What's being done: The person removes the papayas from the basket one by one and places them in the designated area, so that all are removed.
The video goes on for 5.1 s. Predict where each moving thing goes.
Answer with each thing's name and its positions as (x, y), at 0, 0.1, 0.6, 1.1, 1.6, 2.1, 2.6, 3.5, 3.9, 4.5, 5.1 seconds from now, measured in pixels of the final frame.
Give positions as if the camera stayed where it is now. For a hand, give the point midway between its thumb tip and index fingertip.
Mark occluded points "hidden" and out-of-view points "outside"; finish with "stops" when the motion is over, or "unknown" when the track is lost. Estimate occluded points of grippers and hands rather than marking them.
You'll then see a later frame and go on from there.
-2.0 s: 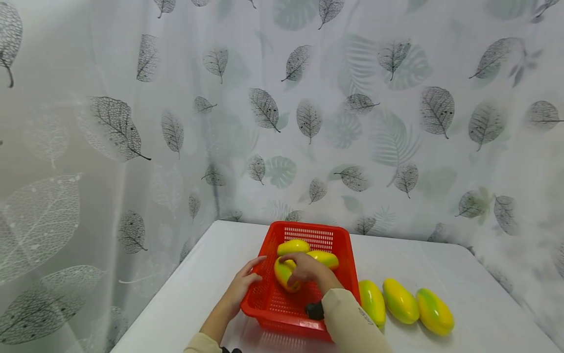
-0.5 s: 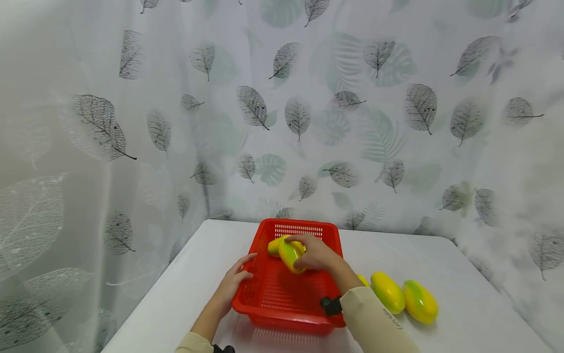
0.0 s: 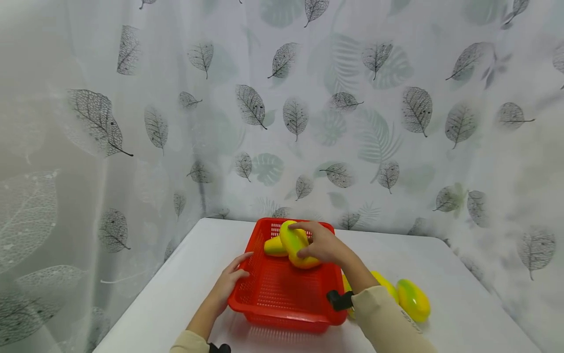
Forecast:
yellow-green papaya: (294, 240) (297, 239) (315, 235) (328, 238) (350, 243) (384, 255) (412, 268) (439, 294) (440, 301) (440, 309) (439, 310)
right hand: (295, 241) (298, 239) (318, 235) (332, 238) (355, 243) (388, 255) (415, 265) (438, 292) (438, 300) (438, 308) (438, 309)

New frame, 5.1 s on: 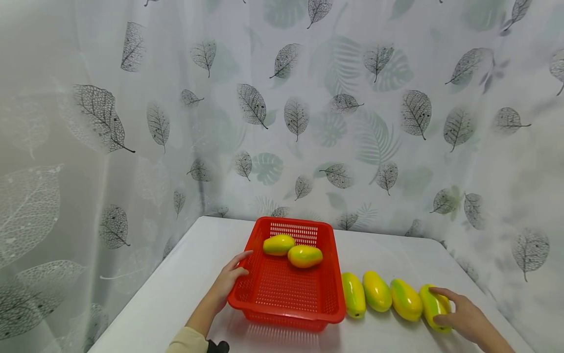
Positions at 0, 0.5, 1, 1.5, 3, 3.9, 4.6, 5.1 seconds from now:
right hand: (435, 309) (433, 308) (428, 298) (415, 282) (380, 260) (358, 252) (345, 245) (335, 240)

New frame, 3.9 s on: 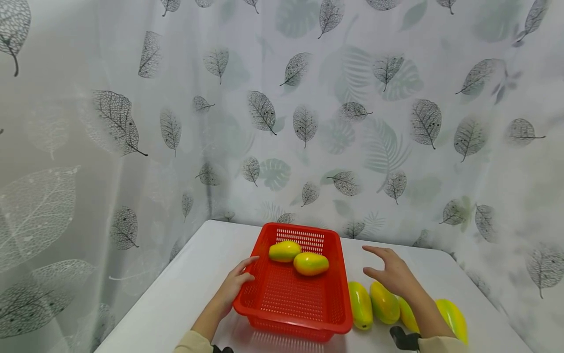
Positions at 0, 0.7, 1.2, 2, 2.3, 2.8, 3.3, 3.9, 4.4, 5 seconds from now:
right hand: (365, 260) (353, 253) (342, 248) (324, 243) (317, 243) (309, 247) (306, 255) (306, 259) (305, 263) (304, 266)

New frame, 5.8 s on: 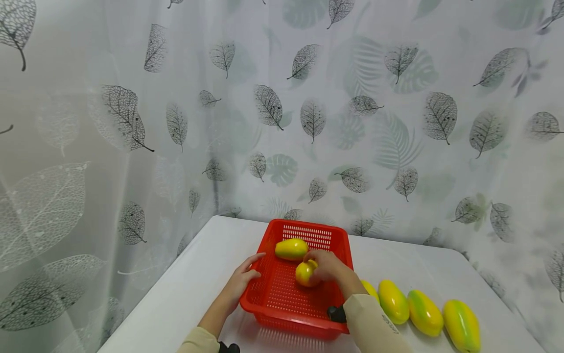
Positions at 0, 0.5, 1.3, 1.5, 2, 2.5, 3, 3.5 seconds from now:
yellow-green papaya: (308, 274) (306, 284) (305, 283) (305, 277) (307, 269) (321, 261) (347, 251) (375, 254)
right hand: (308, 273) (303, 280) (303, 280) (303, 274) (305, 266) (319, 258) (345, 248) (374, 249)

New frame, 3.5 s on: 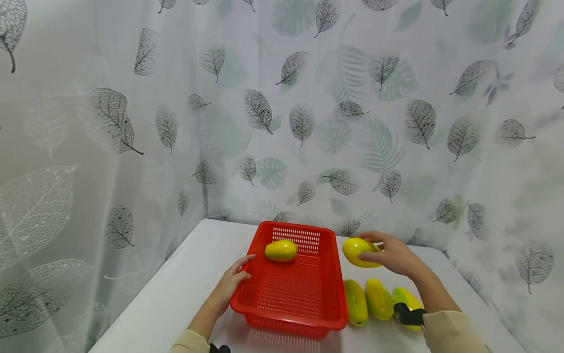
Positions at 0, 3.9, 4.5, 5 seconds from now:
yellow-green papaya: (361, 252) (466, 314) (480, 316) (480, 316)
right hand: (360, 248) (474, 312) (444, 285) (421, 271)

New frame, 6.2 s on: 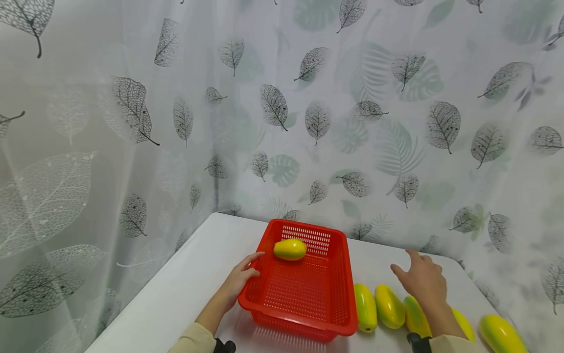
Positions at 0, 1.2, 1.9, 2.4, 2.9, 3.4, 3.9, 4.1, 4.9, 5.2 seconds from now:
right hand: (404, 260) (363, 238) (338, 231) (323, 234) (314, 238) (308, 241) (305, 244) (304, 242) (294, 242) (291, 246)

